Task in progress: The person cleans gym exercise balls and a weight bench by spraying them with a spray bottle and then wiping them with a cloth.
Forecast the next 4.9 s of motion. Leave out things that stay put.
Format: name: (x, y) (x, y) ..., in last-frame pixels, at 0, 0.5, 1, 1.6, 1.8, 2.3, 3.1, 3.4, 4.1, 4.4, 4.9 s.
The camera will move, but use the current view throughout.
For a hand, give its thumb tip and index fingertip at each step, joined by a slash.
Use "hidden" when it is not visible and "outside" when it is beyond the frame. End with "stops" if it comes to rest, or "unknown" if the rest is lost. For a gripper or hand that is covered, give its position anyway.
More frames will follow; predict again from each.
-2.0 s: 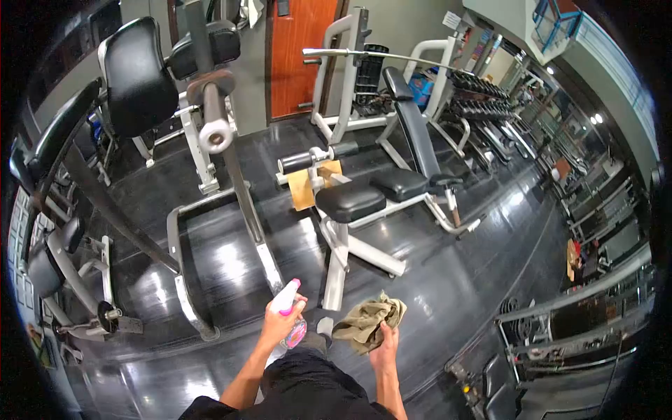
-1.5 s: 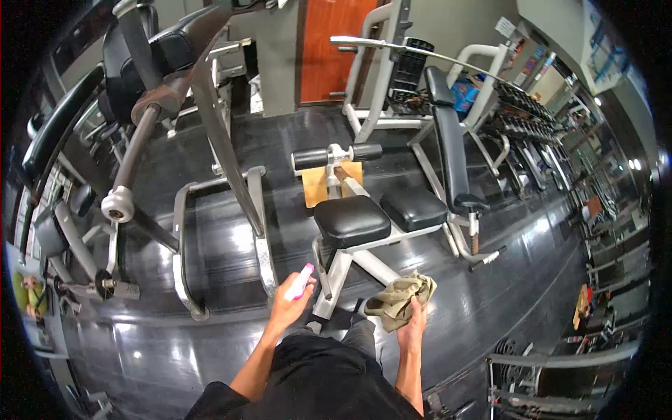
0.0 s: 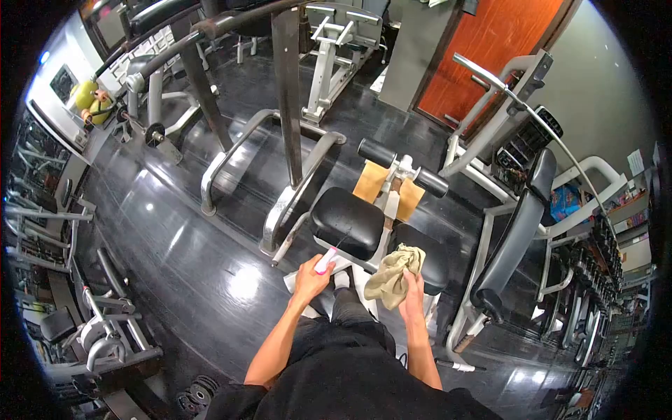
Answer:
pink and white spray bottle: (324, 264) (322, 255) (311, 262) (306, 262) (307, 261) (313, 245) (312, 240) (318, 234) (311, 238) (325, 245) (331, 252)
khaki cleaning cloth: (394, 274) (358, 220) (353, 208) (322, 222) (312, 207) (315, 202) (370, 209) (384, 221) (389, 222) (389, 221) (341, 181)
left hand: (333, 264)/(326, 264) (334, 254)/(327, 257) (323, 257)/(319, 259) (316, 254)/(314, 255) (318, 252)/(316, 254) (327, 238)/(323, 240) (325, 234)/(321, 237) (334, 231)/(330, 231) (321, 238)/(316, 234) (334, 245)/(329, 242) (343, 250)/(337, 248)
right hand: (406, 269)/(405, 260) (358, 236)/(362, 218) (346, 211)/(349, 198) (322, 231)/(308, 221) (312, 209)/(305, 199) (314, 203)/(311, 200) (364, 210)/(363, 211) (378, 213)/(384, 212) (389, 215)/(391, 214) (392, 214)/(393, 213) (343, 189)/(344, 179)

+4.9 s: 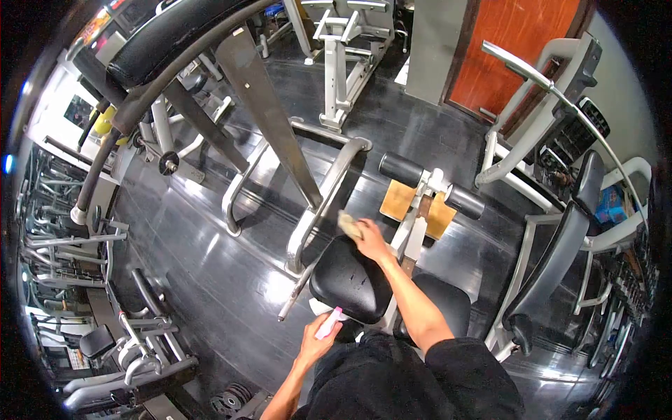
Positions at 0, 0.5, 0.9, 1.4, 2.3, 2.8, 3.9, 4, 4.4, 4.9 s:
pink and white spray bottle: (328, 325) (326, 321) (325, 319) (325, 324) (321, 329) (322, 330) (323, 336) (320, 339) (314, 340) (314, 356)
khaki cleaning cloth: (351, 226) (377, 250) (361, 241) (370, 249) (349, 253) (367, 261) (359, 270) (333, 260) (333, 275) (364, 291)
left hand: (340, 324)/(335, 319) (340, 320)/(336, 318) (340, 318)/(336, 317) (340, 323)/(336, 320) (335, 326)/(331, 324) (336, 328)/(333, 325) (339, 334)/(336, 333) (334, 336)/(331, 334) (329, 337)/(325, 334) (328, 357)/(323, 350)
right hand: (353, 235)/(354, 222) (385, 265)/(384, 253) (354, 248)/(352, 236) (382, 266)/(378, 254) (359, 270)/(352, 256) (368, 278)/(363, 263) (346, 288)/(340, 274) (318, 279)/(308, 264) (336, 293)/(323, 280) (380, 316)/(372, 297)

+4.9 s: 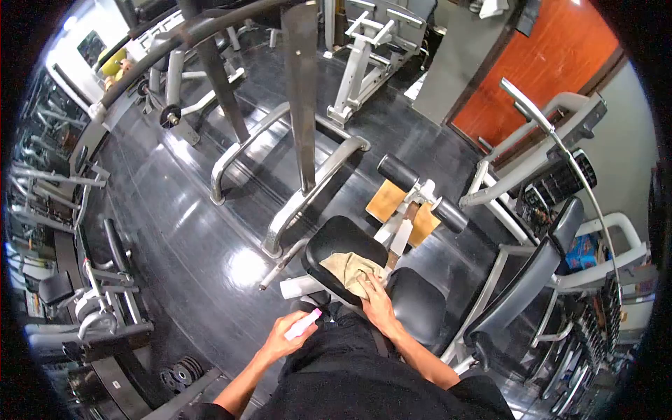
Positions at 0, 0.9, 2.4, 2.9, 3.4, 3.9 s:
pink and white spray bottle: (302, 325) (278, 313) (288, 319) (266, 333) (259, 332) (246, 338)
khaki cleaning cloth: (354, 272) (316, 249) (375, 285) (329, 248) (352, 290) (331, 281)
left hand: (317, 328)/(312, 320) (291, 307)/(289, 306) (303, 313)/(300, 311) (280, 327)/(278, 325) (271, 328)/(268, 326) (256, 332)/(255, 329)
right hand: (365, 299)/(361, 278) (307, 273)/(307, 268) (365, 293)/(366, 290) (333, 278)/(322, 260) (368, 305)/(365, 289) (323, 294)/(328, 283)

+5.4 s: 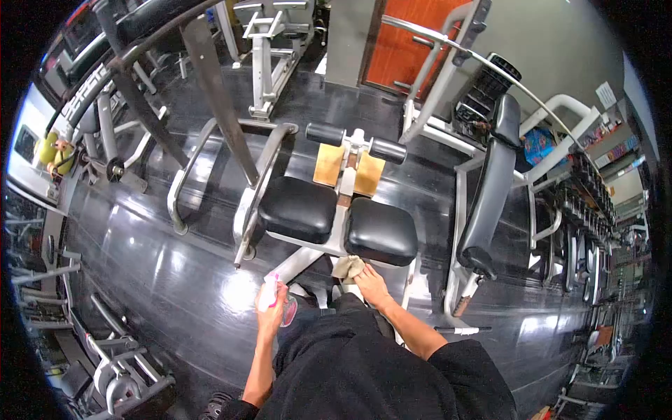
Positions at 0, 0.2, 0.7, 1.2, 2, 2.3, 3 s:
pink and white spray bottle: (275, 298) (293, 299) (308, 307) (298, 312) (274, 330) (279, 328) (287, 305)
khaki cleaning cloth: (350, 269) (376, 275) (400, 270) (382, 219) (348, 223) (343, 232) (330, 232)
left hand: (284, 287)/(282, 288) (303, 289)/(301, 288) (319, 297)/(315, 295) (308, 301)/(304, 298) (278, 317)/(276, 318) (283, 314)/(280, 315) (296, 294)/(293, 294)
right hand: (359, 283)/(355, 275) (383, 288)/(380, 280) (408, 282)/(409, 268) (398, 208)/(393, 199) (346, 223)/(347, 216) (346, 235)/(346, 229) (340, 227)/(337, 225)

